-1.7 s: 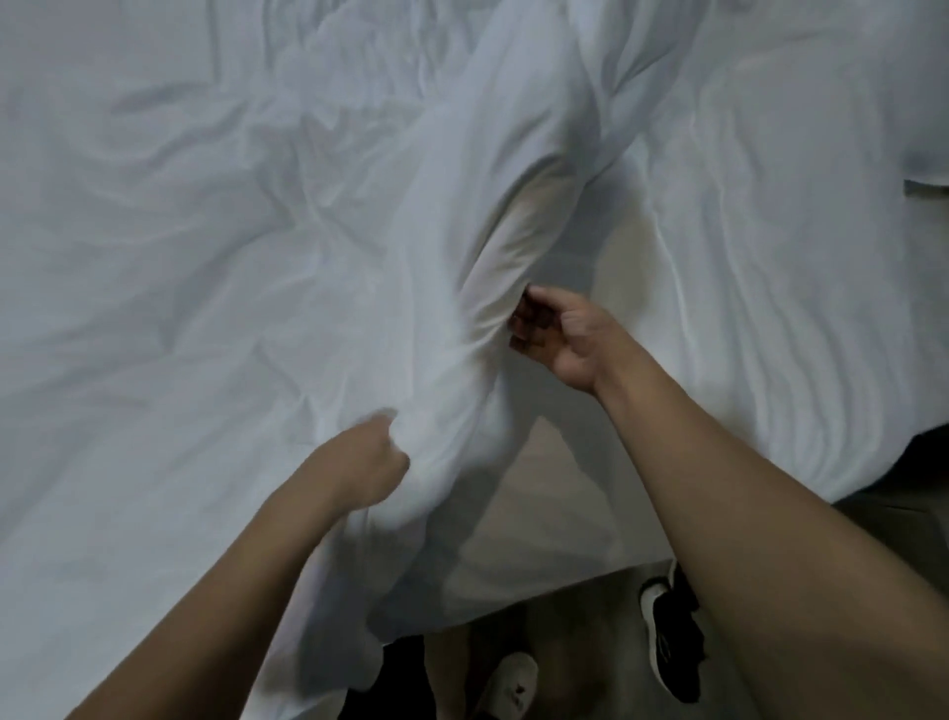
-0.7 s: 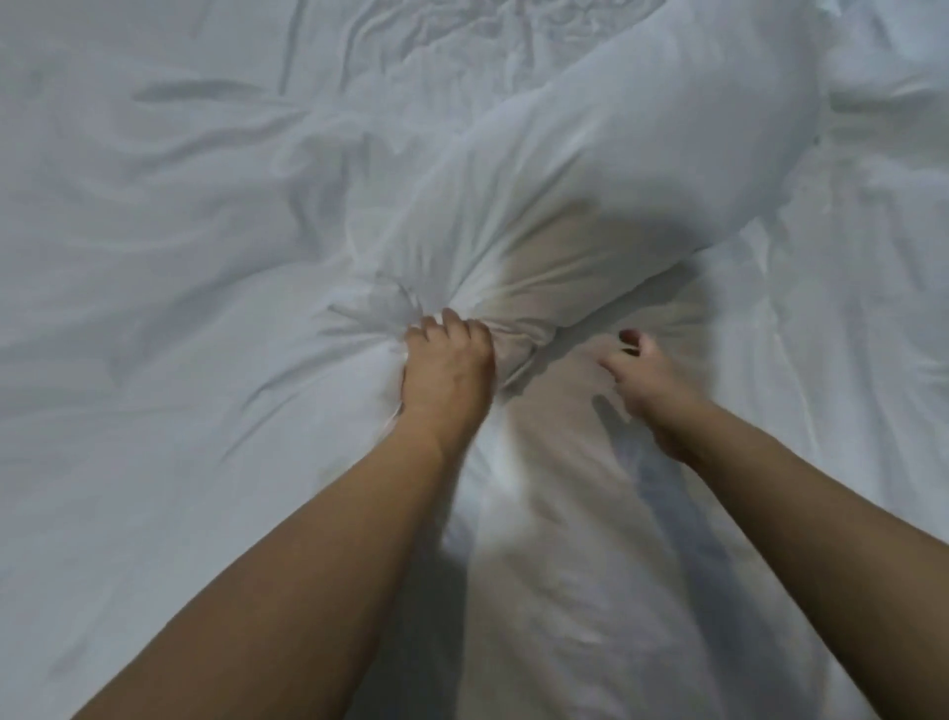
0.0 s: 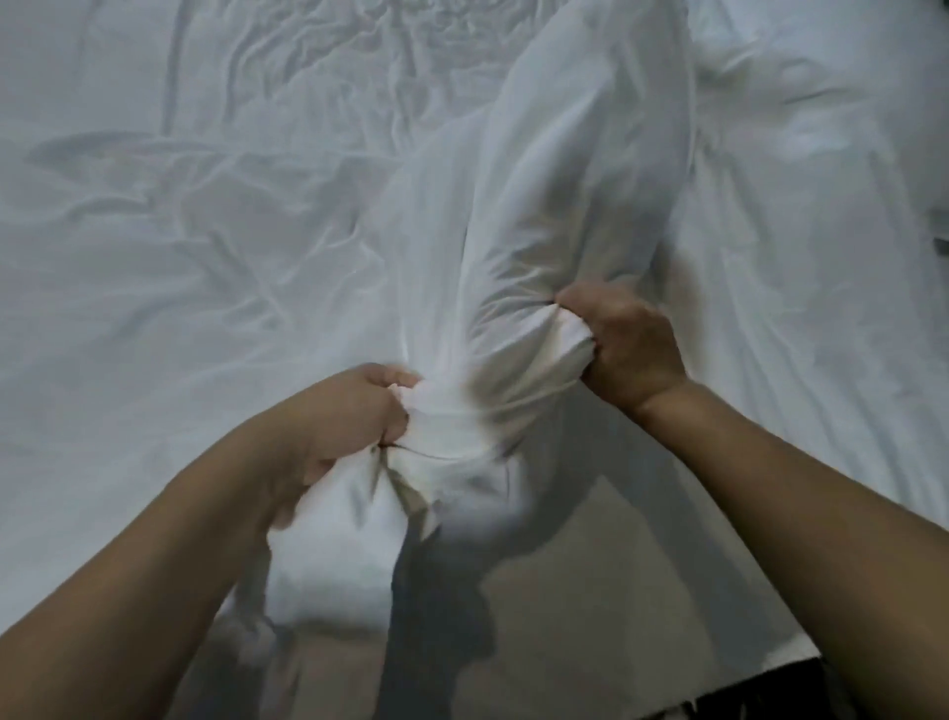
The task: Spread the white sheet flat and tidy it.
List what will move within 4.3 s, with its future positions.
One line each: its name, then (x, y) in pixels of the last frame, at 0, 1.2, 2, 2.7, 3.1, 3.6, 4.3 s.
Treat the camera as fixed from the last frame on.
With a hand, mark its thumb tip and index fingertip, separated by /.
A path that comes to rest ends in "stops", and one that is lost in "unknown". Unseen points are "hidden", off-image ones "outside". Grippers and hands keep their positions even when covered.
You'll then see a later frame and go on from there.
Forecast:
white duvet sheet: (341, 312) (712, 430) (716, 392) (769, 374) (756, 368) (586, 370) (315, 469)
left hand: (382, 444)/(433, 436) outside (922, 593)/(913, 555) outside outside (697, 608)/(659, 538) outside
right hand: (565, 323)/(559, 306) outside (925, 594)/(859, 602) (901, 621)/(872, 625) (914, 620)/(876, 618) (789, 657)/(803, 578) outside/(493, 683)

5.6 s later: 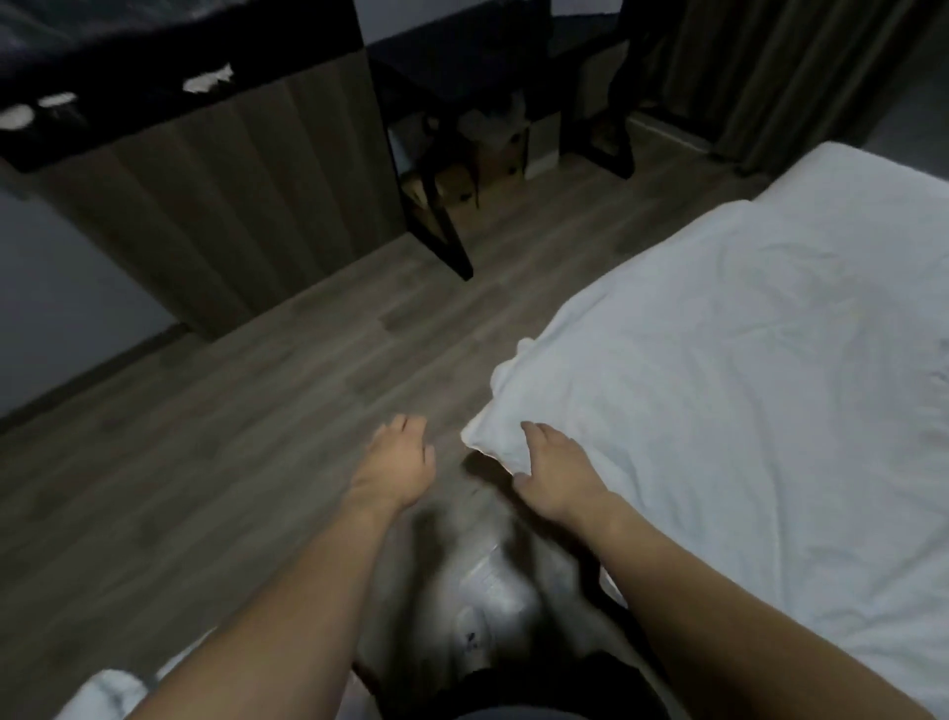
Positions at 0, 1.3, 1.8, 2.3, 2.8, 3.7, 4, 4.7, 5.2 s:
white duvet sheet: (771, 416) (771, 416) (771, 416) (771, 416) (771, 416) (706, 387) outside (732, 521) (732, 521)
left hand: (427, 444)/(421, 425) (591, 131)/(603, 137) (713, 115)/(711, 124) (787, 164)/(795, 183) (816, 236)/(800, 239) (786, 286)/(782, 290) (934, 145)/(931, 152) outside outside
right hand: (518, 472)/(526, 422) (620, 172)/(666, 168) (693, 161)/(731, 176) (731, 192)/(742, 221) (783, 217)/(756, 237) (767, 254)/(745, 264) (886, 117)/(882, 125) (944, 44)/(928, 67) outside

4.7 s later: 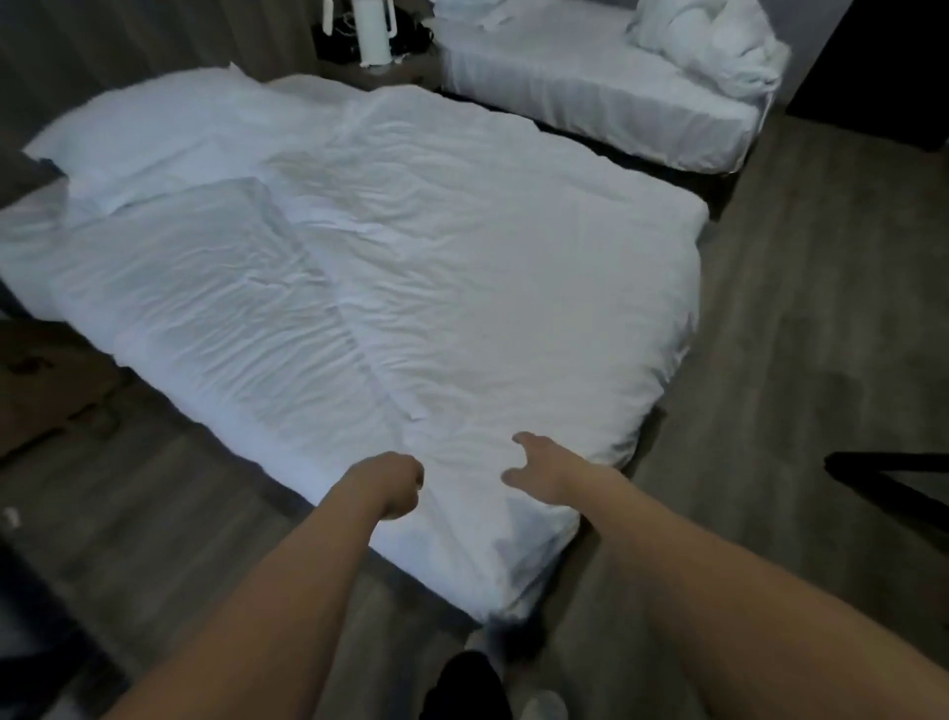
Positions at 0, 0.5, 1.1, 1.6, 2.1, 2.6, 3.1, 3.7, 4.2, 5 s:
white duvet sheet: (504, 267) (504, 267) (504, 267) (504, 267) (504, 267) (456, 287) (455, 291) (451, 196) (409, 285) (409, 285)
left hand: (398, 483)/(414, 481) (278, 352)/(302, 330) (94, 246)/(116, 225) (89, 167)/(119, 153) (235, 156)/(256, 142) (289, 202)/(297, 191) (291, 207)/(298, 193) (194, 101)/(215, 98) (57, 188)/(78, 197) (160, 206)/(168, 216)
right hand: (500, 470)/(516, 434) (364, 395)/(393, 357) (150, 254)/(186, 233) (141, 171)/(178, 162) (248, 183)/(287, 178) (294, 224)/(311, 218) (295, 225)/(312, 220) (226, 138)/(247, 131) (98, 218)/(136, 210) (155, 253)/(192, 249)

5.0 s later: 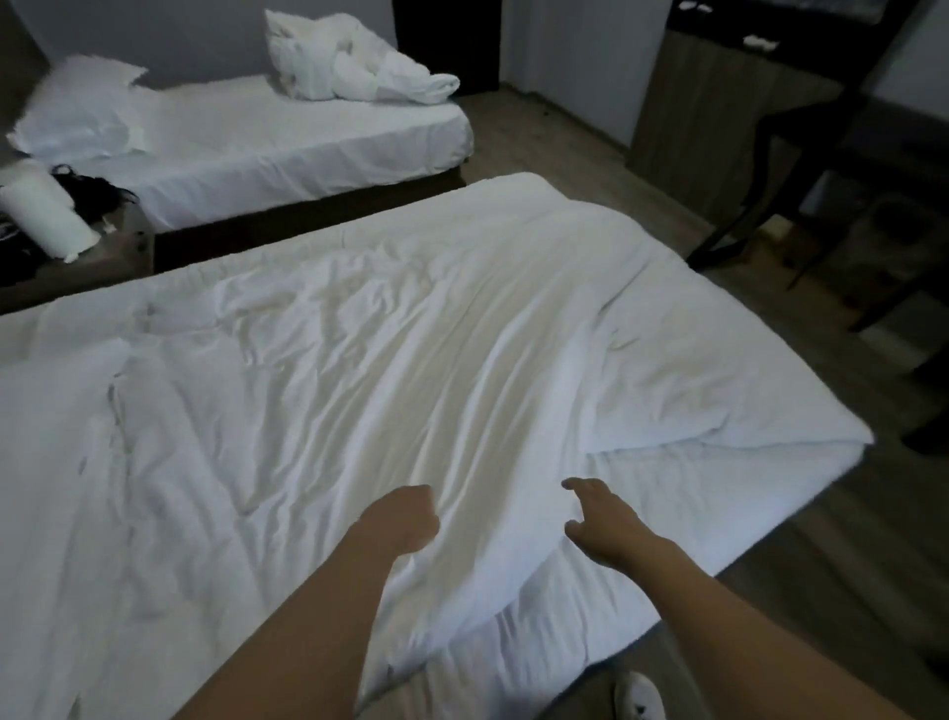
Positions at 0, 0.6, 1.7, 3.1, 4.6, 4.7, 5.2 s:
left hand: (421, 513)/(424, 517) (645, 456)/(639, 448) (881, 461)/(845, 470) (699, 127)/(688, 135) (400, 105)/(398, 112) (384, 114)/(381, 124) (335, 206)/(337, 220)
right hand: (570, 521)/(563, 482) (728, 439)/(709, 410) outside/(915, 363) (718, 115)/(695, 117) (391, 83)/(378, 92) (370, 92)/(357, 100) (270, 170)/(256, 183)

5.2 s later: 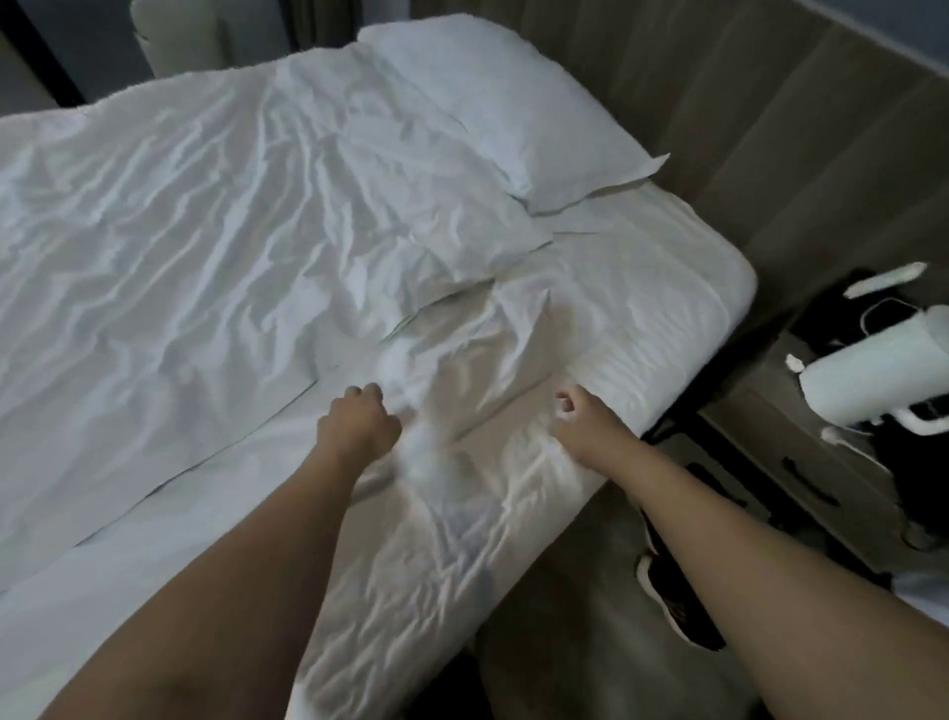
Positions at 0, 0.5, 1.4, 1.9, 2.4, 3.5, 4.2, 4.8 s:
white duvet sheet: (222, 282) (332, 254) (343, 283) (332, 294) (337, 316) (302, 406) (303, 356) (447, 289)
left hand: (385, 417)/(375, 398) (458, 298)/(423, 277) (443, 291)/(421, 285) (519, 328)/(507, 337) (538, 352)/(531, 356) (493, 355)/(488, 360) (567, 220)/(566, 213) (733, 223)/(712, 237)
right hand: (549, 418)/(554, 386) (498, 251)/(528, 230) (497, 257)/(509, 254) (582, 303)/(588, 301) (542, 287)/(549, 288) (475, 254)/(478, 274) (474, 82)/(469, 76) (664, 136)/(666, 140)

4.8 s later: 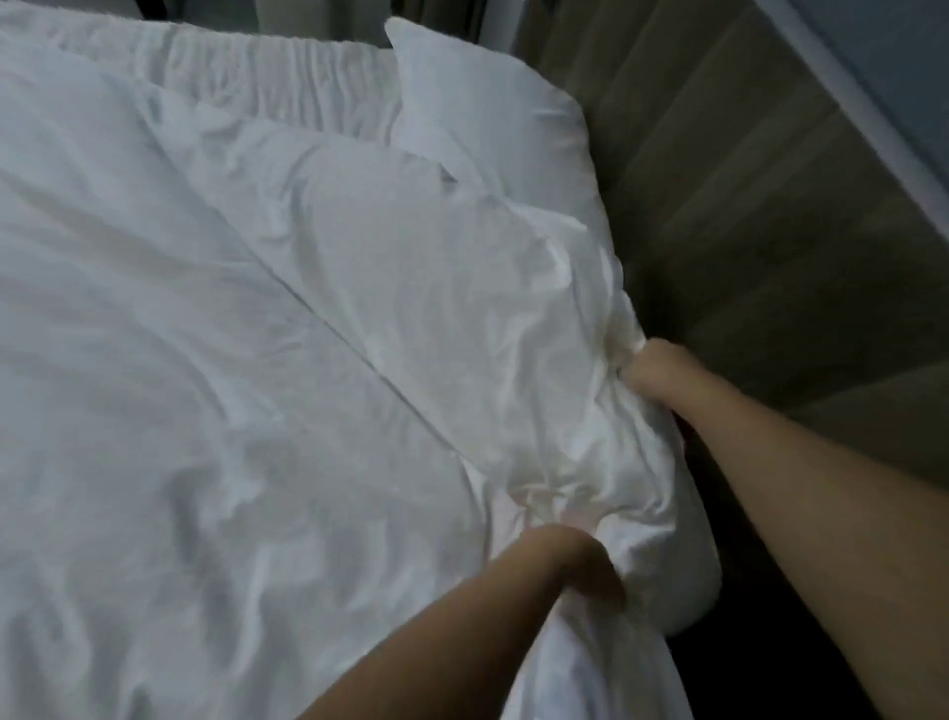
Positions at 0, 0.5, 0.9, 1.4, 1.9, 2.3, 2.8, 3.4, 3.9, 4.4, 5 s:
white duvet sheet: (282, 386) (320, 320) (239, 340) (356, 285) (386, 404) (226, 429) outside outside outside outside outside
left hand: (608, 600)/(579, 584) (512, 302)/(485, 252) (426, 318)/(377, 292) (651, 262)/(659, 230) (451, 515)/(457, 474) (287, 532)/(303, 492) outside outside outside outside outside
right hand: (621, 363)/(633, 365) (534, 353)/(538, 356) (480, 419)/(485, 414) (678, 367)/(697, 358) (510, 554)/(547, 532) (322, 574)/(368, 534) outside (3, 705)/(8, 670) outside outside outside

